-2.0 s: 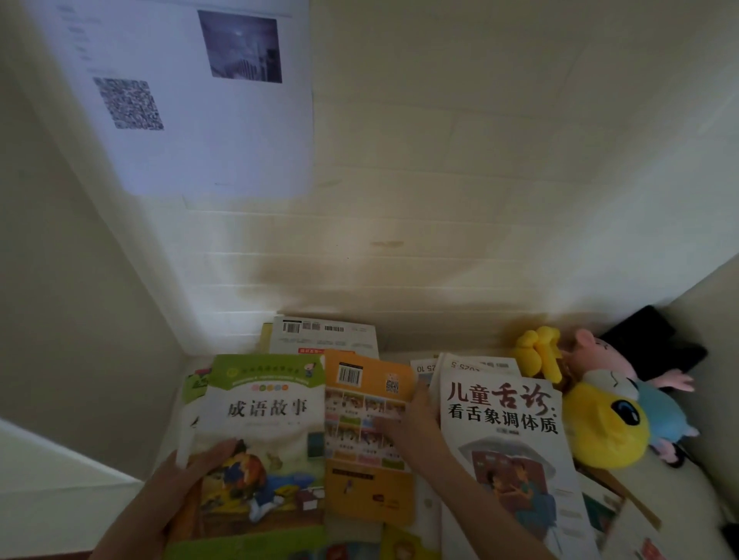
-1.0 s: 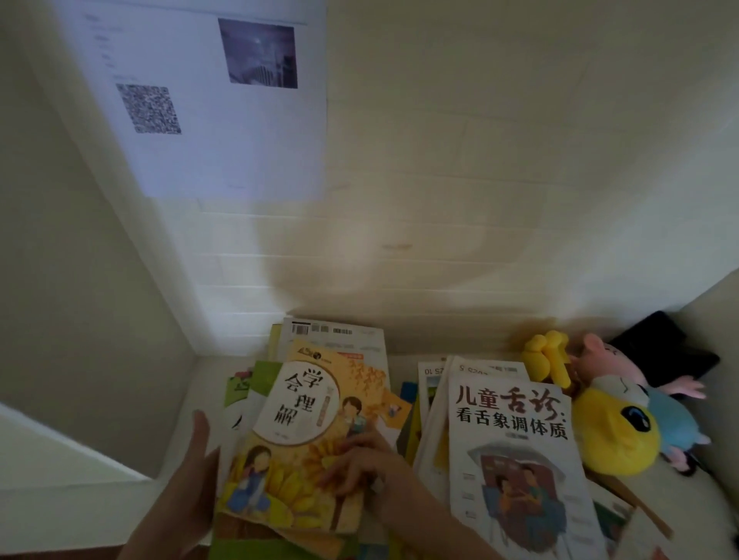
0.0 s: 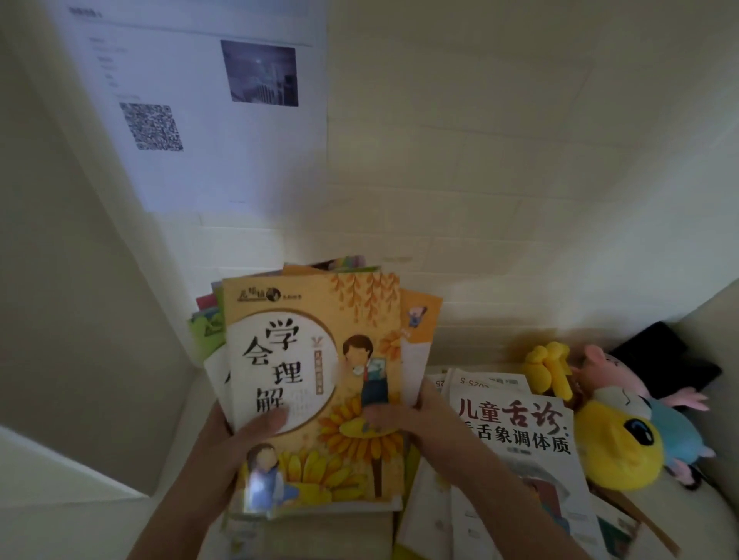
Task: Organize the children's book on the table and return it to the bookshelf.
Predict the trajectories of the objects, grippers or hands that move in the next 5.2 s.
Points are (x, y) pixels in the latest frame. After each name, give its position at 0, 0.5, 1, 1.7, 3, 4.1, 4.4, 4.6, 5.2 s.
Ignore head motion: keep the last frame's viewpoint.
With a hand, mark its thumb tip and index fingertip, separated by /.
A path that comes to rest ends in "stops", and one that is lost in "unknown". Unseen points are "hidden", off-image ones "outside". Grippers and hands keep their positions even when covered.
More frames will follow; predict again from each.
yellow sunflower children's book: (314, 393) (338, 435) (338, 421) (309, 431) hidden hidden outside outside outside
stack of children's books with green cover: (215, 346) (335, 390) (336, 369) (281, 270) hidden hidden hidden outside outside
left hand: (294, 451)/(285, 365) (332, 445)/(286, 353) (347, 437)/(292, 367) (274, 481)/(201, 376) outside unknown
right hand: (354, 426)/(356, 387) (339, 436)/(342, 392) (350, 445)/(352, 399) (329, 427)/(335, 358) unknown

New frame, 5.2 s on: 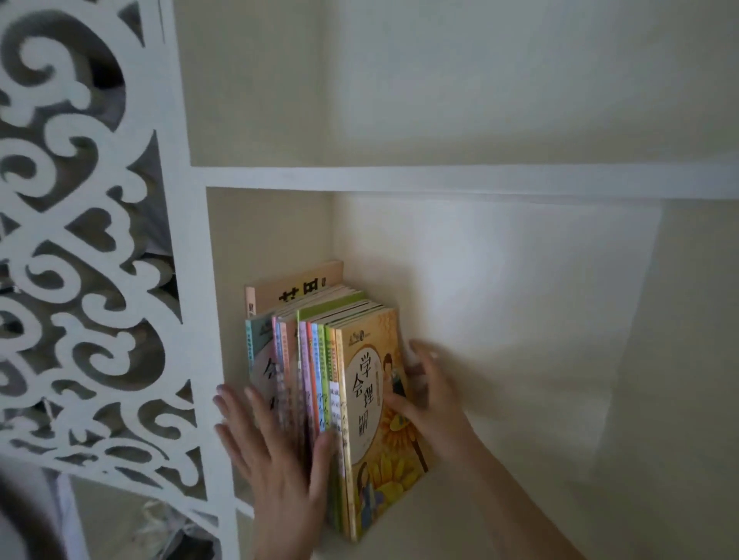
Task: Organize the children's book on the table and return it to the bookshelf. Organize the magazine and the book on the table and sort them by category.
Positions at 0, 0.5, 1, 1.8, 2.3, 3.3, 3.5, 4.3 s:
yellow sunflower children's book: (379, 416) (368, 409) (371, 393) (371, 389) (403, 408) hidden hidden hidden
stack of children's books with green cover: (323, 410) (321, 393) (330, 388) (329, 403) (352, 416) hidden hidden hidden
bundle of thin pink children's books: (290, 375) (289, 369) (294, 369) (292, 386) (314, 414) hidden hidden hidden
left hand: (324, 426)/(252, 382) (343, 416)/(274, 376) (331, 435)/(288, 401) (369, 469)/(277, 413) (432, 463)/(423, 413) outside outside outside
right hand: (371, 392)/(402, 342) (332, 498)/(381, 366) (332, 469)/(387, 340) (313, 376)/(373, 278) (428, 482)/(448, 381) outside outside outside

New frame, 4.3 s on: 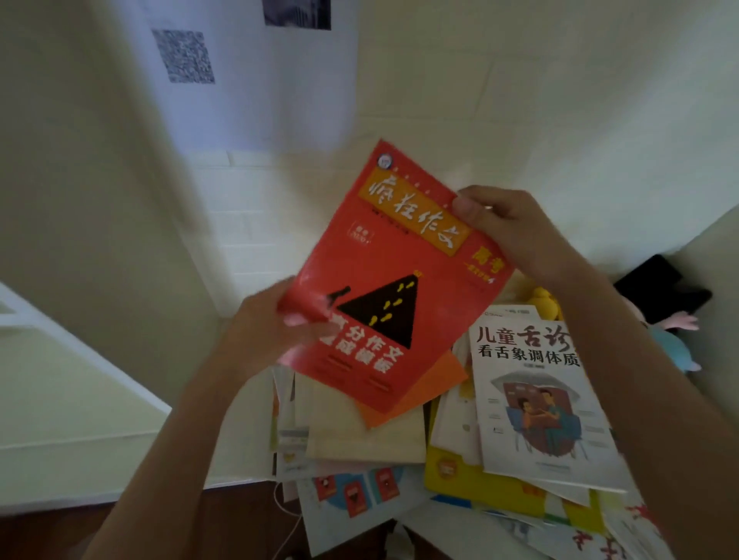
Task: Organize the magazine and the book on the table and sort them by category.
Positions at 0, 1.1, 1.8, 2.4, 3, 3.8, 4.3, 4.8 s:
red essay magazine with white back: (395, 277) (313, 387) (277, 358) (266, 376) (352, 383) (359, 417) (325, 358) (295, 303)
orange and black book: (421, 390) (346, 302) (345, 390) (327, 389) (285, 385) (291, 397) (267, 372) (243, 348)
cream and green Journey to the West book: (364, 433) (364, 433) (364, 433) (364, 433) (387, 382) (297, 304) (313, 378) (288, 382)
left hand: (339, 335)/(324, 290) (247, 376)/(286, 395) (294, 424)/(292, 385) (311, 398)/(301, 380) (259, 391)/(260, 387) (242, 373)/(273, 404) unknown
right hand: (448, 201)/(436, 210) (407, 315)/(400, 302) (363, 363)/(388, 322) (348, 347)/(357, 316) (387, 357)/(420, 347) (369, 336)/(362, 325) (353, 380)/(376, 371) (336, 374)/(344, 350)

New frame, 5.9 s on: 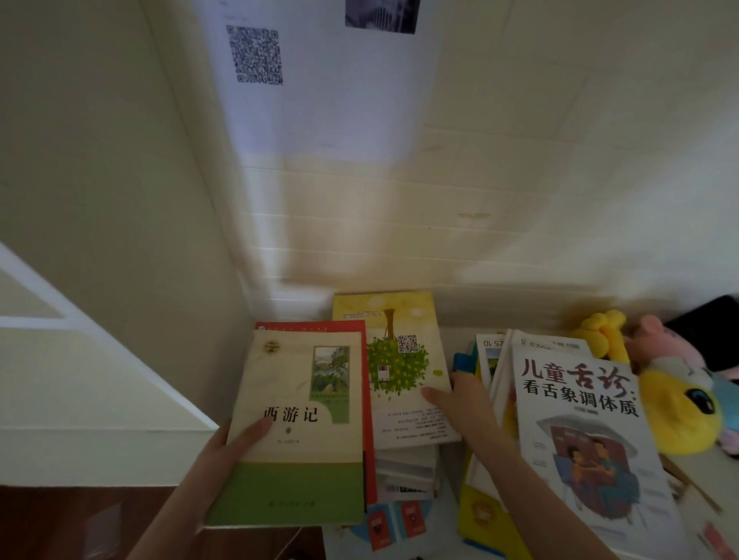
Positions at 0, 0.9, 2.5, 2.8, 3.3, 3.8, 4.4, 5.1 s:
red essay magazine with white back: (367, 404) (330, 319) (408, 405) (396, 385) (297, 327) stops
cream and green Journey to the West book: (294, 425) (299, 473) hidden hidden (289, 355) (279, 372) stops
Reader magazine with illustrated couple: (395, 367) (368, 410) (333, 424) (330, 412) (351, 421) (319, 350) (319, 357) (282, 298)
Reader magazines with blue bird cover: hidden (387, 309) (416, 368) (412, 380) (483, 320) (367, 428) (375, 406) (386, 338)
left hand: (273, 426)/(270, 423) (304, 400)/(320, 420) (303, 410)/(291, 391) (301, 409)/(294, 389) (332, 412)/(319, 387) (300, 378)/(326, 410) (348, 423)/(336, 396) (324, 400)/(322, 336)
right hand: (424, 388)/(434, 392) (435, 417)/(422, 409) (416, 379)/(420, 394) (409, 353)/(424, 355) (509, 308)/(531, 303) (423, 454)/(408, 434) (411, 428)/(408, 388) (422, 349)/(436, 315)

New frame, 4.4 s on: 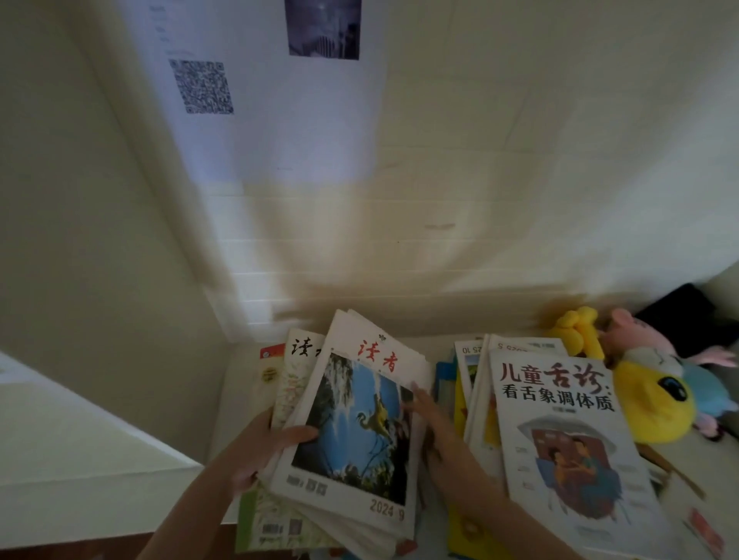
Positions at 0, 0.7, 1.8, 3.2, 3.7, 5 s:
Reader magazine with illustrated couple: (294, 381) (250, 325) (265, 253) hidden hidden hidden
Reader magazines with blue bird cover: (356, 425) (361, 354) (351, 347) outside outside outside
white book with red deer: (699, 531) (699, 531) (699, 531) (699, 531) (699, 531) (706, 491)
Reader magazine with green cover: hidden hidden (650, 497) (650, 497) (650, 497) outside
left hand: (326, 447)/(317, 418) (297, 428)/(296, 358) (318, 355)/(245, 304) outside outside (688, 445)/(679, 432)
right hand: (394, 444)/(389, 403) (397, 364)/(410, 327) (403, 376)/(447, 316) outside outside (667, 553)/outside

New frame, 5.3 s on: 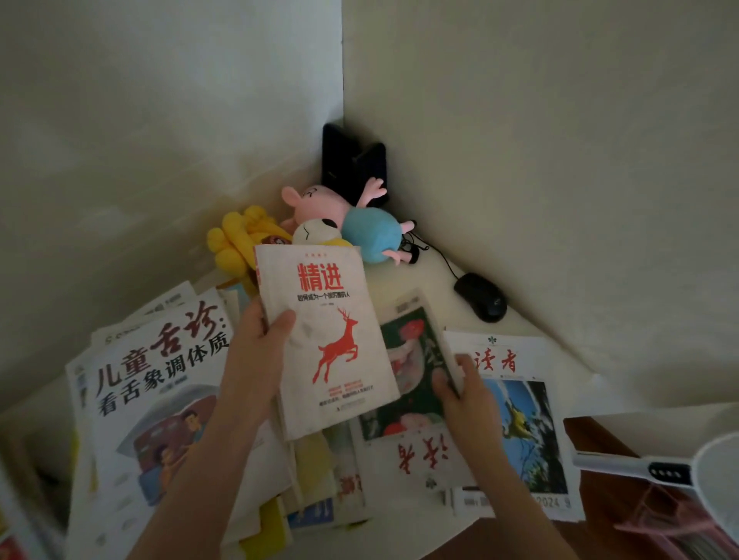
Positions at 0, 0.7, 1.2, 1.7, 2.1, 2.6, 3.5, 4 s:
white book with red deer: (327, 337) (320, 350) (323, 351) (336, 356) (341, 360) (348, 360) (337, 343) (334, 352)
Reader magazine with green cover: (410, 404) (509, 416) (499, 416) (527, 414) (523, 418) (522, 420) (550, 417) (550, 417)
pale illustrated book with red title: (344, 473) (344, 473) (344, 473) (344, 473) (344, 473) (344, 473) (452, 391) (462, 392)
left hand: (289, 307)/(288, 285) (288, 318)/(284, 303) (296, 318)/(290, 307) (313, 323)/(312, 307) (322, 329)/(318, 313) (327, 330)/(324, 306) (307, 315)/(302, 289) (310, 321)/(305, 297)
right hand: (439, 373)/(444, 367) (534, 393)/(540, 384) (442, 414)/(465, 369) (464, 442)/(470, 379) (455, 435)/(473, 377) (454, 434)/(477, 377) (466, 376)/(468, 360) (472, 460)/(458, 457)

